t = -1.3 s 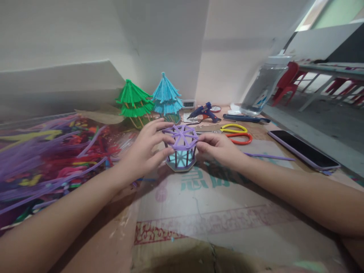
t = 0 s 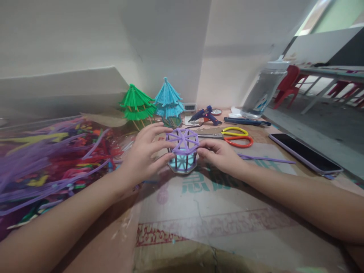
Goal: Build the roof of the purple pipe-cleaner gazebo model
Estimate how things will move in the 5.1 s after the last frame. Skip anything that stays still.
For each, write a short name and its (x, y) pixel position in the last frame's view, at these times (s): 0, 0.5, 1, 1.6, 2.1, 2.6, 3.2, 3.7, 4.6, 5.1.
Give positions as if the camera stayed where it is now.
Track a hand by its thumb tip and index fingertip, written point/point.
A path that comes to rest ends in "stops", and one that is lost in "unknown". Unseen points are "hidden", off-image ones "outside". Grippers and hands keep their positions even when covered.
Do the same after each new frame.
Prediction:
left hand: (172, 152)/(175, 148) (174, 154)/(176, 151) (174, 153)/(176, 152) (170, 152)/(175, 147) (175, 154)/(175, 154) (181, 164)/(170, 134) (184, 168)/(173, 134) (181, 168)/(175, 139) (177, 159)/(167, 130) (185, 161)/(186, 144)
right hand: (195, 150)/(193, 153) (197, 148)/(193, 152) (197, 147)/(194, 150) (196, 149)/(193, 152) (195, 152)/(191, 154) (196, 152)/(194, 154) (196, 154)/(194, 157) (193, 157)/(189, 159) (198, 152)/(198, 148) (200, 158)/(197, 151)

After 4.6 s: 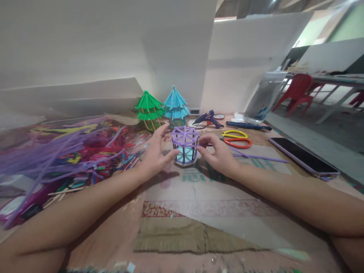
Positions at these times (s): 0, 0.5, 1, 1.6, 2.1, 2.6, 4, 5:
long purple pipe cleaner: hidden (203, 146) (223, 150) (218, 150) (215, 150) (209, 150) (215, 162) (217, 161)
left hand: (179, 152)/(172, 128) (185, 152)/(187, 138) (188, 149)/(187, 136) (180, 141)/(178, 119) (182, 148)/(184, 140) (182, 146)/(181, 142) (182, 150)/(182, 152) (184, 149)/(184, 151)
right hand: (197, 147)/(198, 144) (198, 151)/(195, 145) (205, 171)/(198, 172) (209, 149)/(204, 147) (205, 148)/(205, 146) (207, 143)/(204, 147) (196, 153)/(200, 162) (196, 153)/(198, 161)

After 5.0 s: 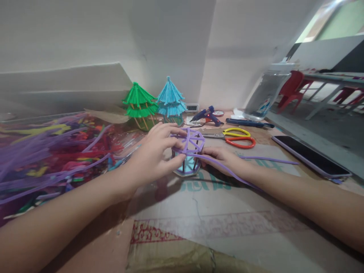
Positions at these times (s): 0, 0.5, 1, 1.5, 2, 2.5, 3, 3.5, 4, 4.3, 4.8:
long purple pipe cleaner: (225, 168) (224, 171) (225, 171) (226, 173) (227, 174) (241, 175) (243, 182) (246, 190) (252, 191) (250, 193) (250, 189)
left hand: (183, 153)/(183, 155) (185, 151)/(184, 150) (181, 151)/(181, 149) (180, 152)/(183, 149) (179, 152)/(181, 153) (179, 152)/(180, 153) (181, 154)/(180, 147) (179, 150)/(181, 148) (182, 154)/(183, 151) stops

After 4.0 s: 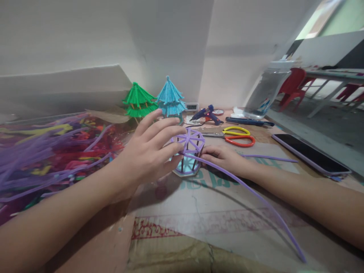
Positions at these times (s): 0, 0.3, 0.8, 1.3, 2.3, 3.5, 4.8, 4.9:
purple pipe-cleaner gazebo frame: (188, 152) (188, 151) (187, 151) (188, 150) (189, 147) stops
long purple pipe cleaner: (250, 189) (249, 191) (248, 187) (248, 184) (247, 187) (234, 176) stops
left hand: (181, 153)/(182, 150) (181, 150)/(182, 149) (183, 151)/(180, 151) (182, 151)/(181, 152) (177, 148)/(183, 148) (186, 160)/(175, 122) (185, 158)/(185, 141) (185, 158)/(185, 142)
right hand: (198, 157)/(198, 163) (199, 157)/(199, 163) (198, 157)/(201, 164) (197, 156)/(202, 164) (198, 154)/(203, 162) (214, 133)/(213, 132) (206, 123)/(206, 120) (208, 123)/(208, 121)

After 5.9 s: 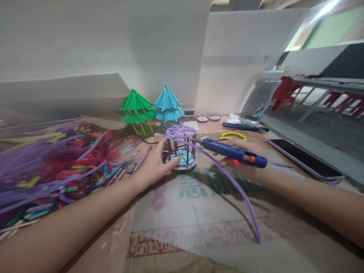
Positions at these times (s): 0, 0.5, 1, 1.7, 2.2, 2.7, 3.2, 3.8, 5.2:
long purple pipe cleaner: (229, 176) (229, 176) (229, 176) (229, 176) (229, 176) (229, 176) (229, 176) (229, 176) (201, 150)
dark blue hot glue gun: (233, 152) (230, 155) (229, 155) (229, 155) (227, 152) (225, 115) (202, 116) (205, 120) (205, 120)
right hand: (216, 160)/(219, 155) (213, 163)/(220, 159) (212, 162)/(220, 158) (212, 162)/(220, 158) (213, 156)/(225, 157) (215, 121)/(216, 128) (201, 122)/(203, 122) (220, 126)/(220, 119) (201, 152)/(201, 152)

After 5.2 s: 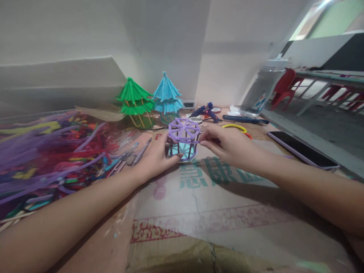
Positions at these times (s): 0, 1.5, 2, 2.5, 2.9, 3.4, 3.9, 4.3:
purple pipe-cleaner gazebo frame: (183, 140) (173, 131) (172, 134) (178, 140) (178, 140) (178, 140) (182, 144) (182, 142)
left hand: (181, 154)/(178, 138) (177, 156)/(169, 111) (170, 144)/(162, 108) (175, 149)/(169, 114) (175, 150)/(170, 116) (174, 151)/(170, 116) (176, 155)/(174, 120) (181, 155)/(181, 122)
right hand: (202, 143)/(201, 144) (196, 139)/(197, 140) (194, 142)/(190, 137) (195, 140)/(190, 136) (194, 145)/(190, 142) (195, 137)/(205, 139) (198, 136)/(195, 140) (198, 136)/(196, 140)

